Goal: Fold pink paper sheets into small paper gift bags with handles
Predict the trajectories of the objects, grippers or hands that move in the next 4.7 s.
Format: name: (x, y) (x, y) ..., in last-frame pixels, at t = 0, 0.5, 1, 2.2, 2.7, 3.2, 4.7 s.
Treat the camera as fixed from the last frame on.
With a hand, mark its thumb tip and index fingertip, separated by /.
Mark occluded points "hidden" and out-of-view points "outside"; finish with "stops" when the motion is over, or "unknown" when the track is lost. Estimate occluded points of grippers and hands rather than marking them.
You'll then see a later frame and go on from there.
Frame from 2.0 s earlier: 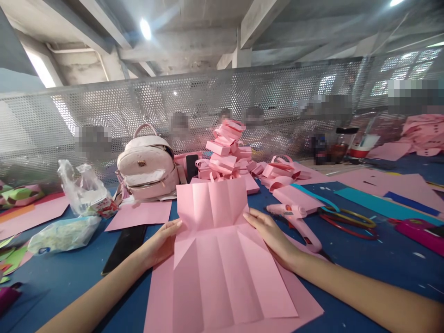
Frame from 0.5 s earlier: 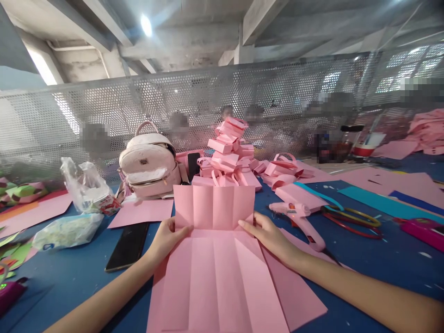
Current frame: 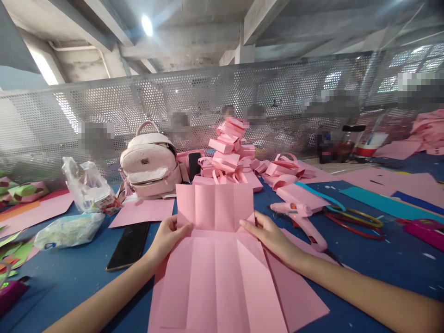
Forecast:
creased pink paper sheet: (216, 254) (216, 256) (216, 257) (220, 254) (219, 253) (218, 253) (243, 272)
left hand: (196, 224)/(193, 224) (196, 224)/(193, 226) (197, 226)/(187, 232) (200, 242)/(198, 231) (198, 230)/(193, 227) (196, 222)/(191, 229) (195, 244)/(201, 246)
right hand: (240, 219)/(251, 226) (239, 219)/(251, 227) (238, 221)/(256, 231) (238, 220)/(235, 216) (244, 216)/(237, 216) unknown

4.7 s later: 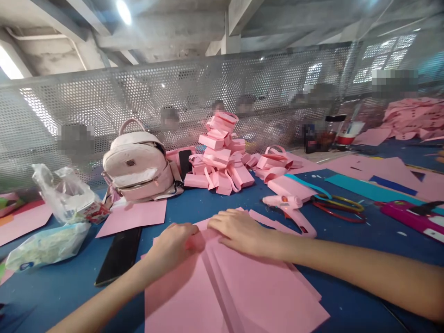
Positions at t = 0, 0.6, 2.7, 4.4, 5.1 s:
creased pink paper sheet: (239, 270) (235, 269) (220, 263) (236, 278) (239, 262)
left hand: (190, 246)/(197, 248) (205, 245)/(208, 235) (230, 322)/(241, 291) (228, 325)/(244, 311) (203, 230)/(212, 228)
right hand: (221, 236)/(215, 235) (218, 230)/(215, 239) (178, 311)/(165, 265) (236, 266)/(230, 226) (217, 210)/(208, 211)

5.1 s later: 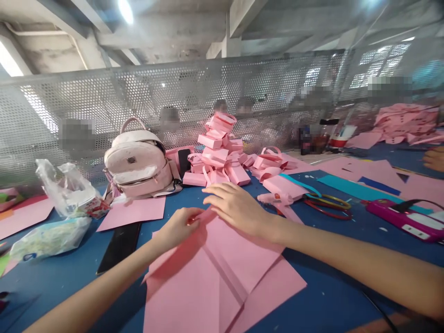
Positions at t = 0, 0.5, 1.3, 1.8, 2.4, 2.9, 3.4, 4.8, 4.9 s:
creased pink paper sheet: (232, 252) (211, 237) (217, 240) (216, 246) (217, 253) (218, 259) (222, 262) (222, 258) (222, 258)
left hand: (200, 223)/(208, 221) (186, 210)/(186, 211) (189, 215)/(184, 217) (195, 222)/(186, 240) (199, 227)/(181, 242) (199, 242)/(200, 236) (194, 255)/(202, 233) (195, 257)/(204, 232) (194, 259)/(204, 233)
right hand: (214, 204)/(205, 205) (241, 216)/(243, 189) (228, 209)/(222, 201) (226, 218)/(220, 214) (230, 202)/(229, 181) (199, 234)/(196, 242) (201, 242)/(196, 251) (202, 234)/(199, 241) (201, 235)/(199, 242)

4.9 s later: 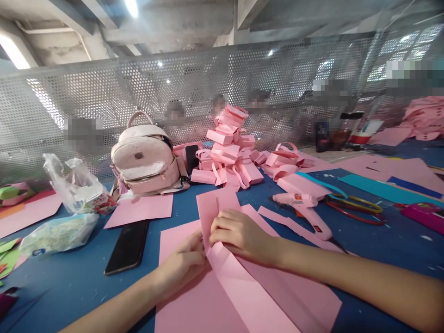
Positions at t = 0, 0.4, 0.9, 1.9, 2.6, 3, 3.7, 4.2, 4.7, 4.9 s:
creased pink paper sheet: (243, 268) (246, 273) (255, 274) (258, 272) (251, 271) (249, 273) (249, 269) (256, 270) stops
left hand: (211, 267)/(221, 239) (209, 279)/(225, 243) (225, 283)/(234, 229) (228, 261)/(235, 257) (220, 239)/(239, 237) (218, 240)/(233, 245) (218, 236)/(233, 238) (224, 244)/(240, 244) (231, 254)/(239, 244) (228, 254)/(235, 229)
right hand: (216, 239)/(213, 247) (219, 237)/(213, 249) (229, 231)/(224, 228) (212, 241)/(201, 228) (215, 230)/(218, 236) (217, 224)/(212, 227) (222, 239)/(210, 223) (219, 229)/(220, 233) (216, 230)/(222, 236) (219, 228)/(219, 234)

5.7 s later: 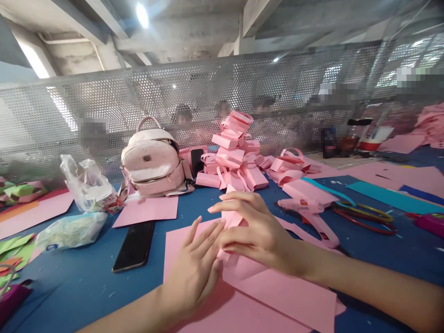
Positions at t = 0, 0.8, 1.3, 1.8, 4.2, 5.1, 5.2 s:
creased pink paper sheet: (262, 275) (265, 274) (263, 270) (260, 266) (238, 244) (234, 232) (234, 241)
left hand: (220, 258)/(235, 233) (219, 254)/(236, 240) (217, 250)/(234, 239) (215, 248)/(232, 233) (208, 227)/(222, 236) (202, 219)/(213, 220) (203, 221)/(210, 227)
right hand: (222, 241)/(219, 243) (222, 248)/(223, 248) (221, 239)/(225, 239) (222, 233)/(226, 238) (219, 245)/(222, 251) (230, 212)/(226, 221) (232, 216)/(225, 221)

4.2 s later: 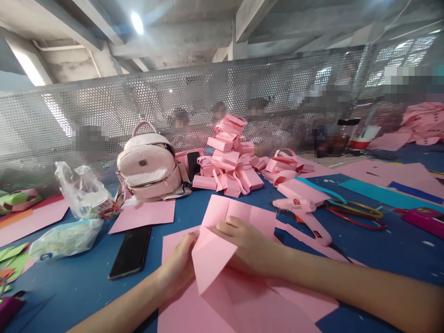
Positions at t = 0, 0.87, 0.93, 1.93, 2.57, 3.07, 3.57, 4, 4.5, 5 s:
creased pink paper sheet: (232, 245) (228, 233) (228, 242) (256, 273) (238, 246) (236, 246) (234, 247) (233, 243) (232, 240) (234, 239)
left hand: (203, 229)/(217, 238) (197, 221)/(208, 222) (198, 224)/(205, 229) (203, 231)/(202, 252) (199, 232)/(214, 218) (197, 233)/(213, 226) (198, 233)/(214, 228) (199, 228)/(213, 218) (199, 239)/(210, 213) (202, 246)/(211, 226)
right hand: (213, 246)/(217, 253) (224, 214)/(220, 223) (225, 217)/(219, 222) (209, 225)/(215, 229) (198, 215)/(206, 213) (197, 221)/(207, 221) (200, 222)/(207, 226) (200, 215)/(205, 220) (202, 212)/(206, 217) (203, 216)/(207, 223)

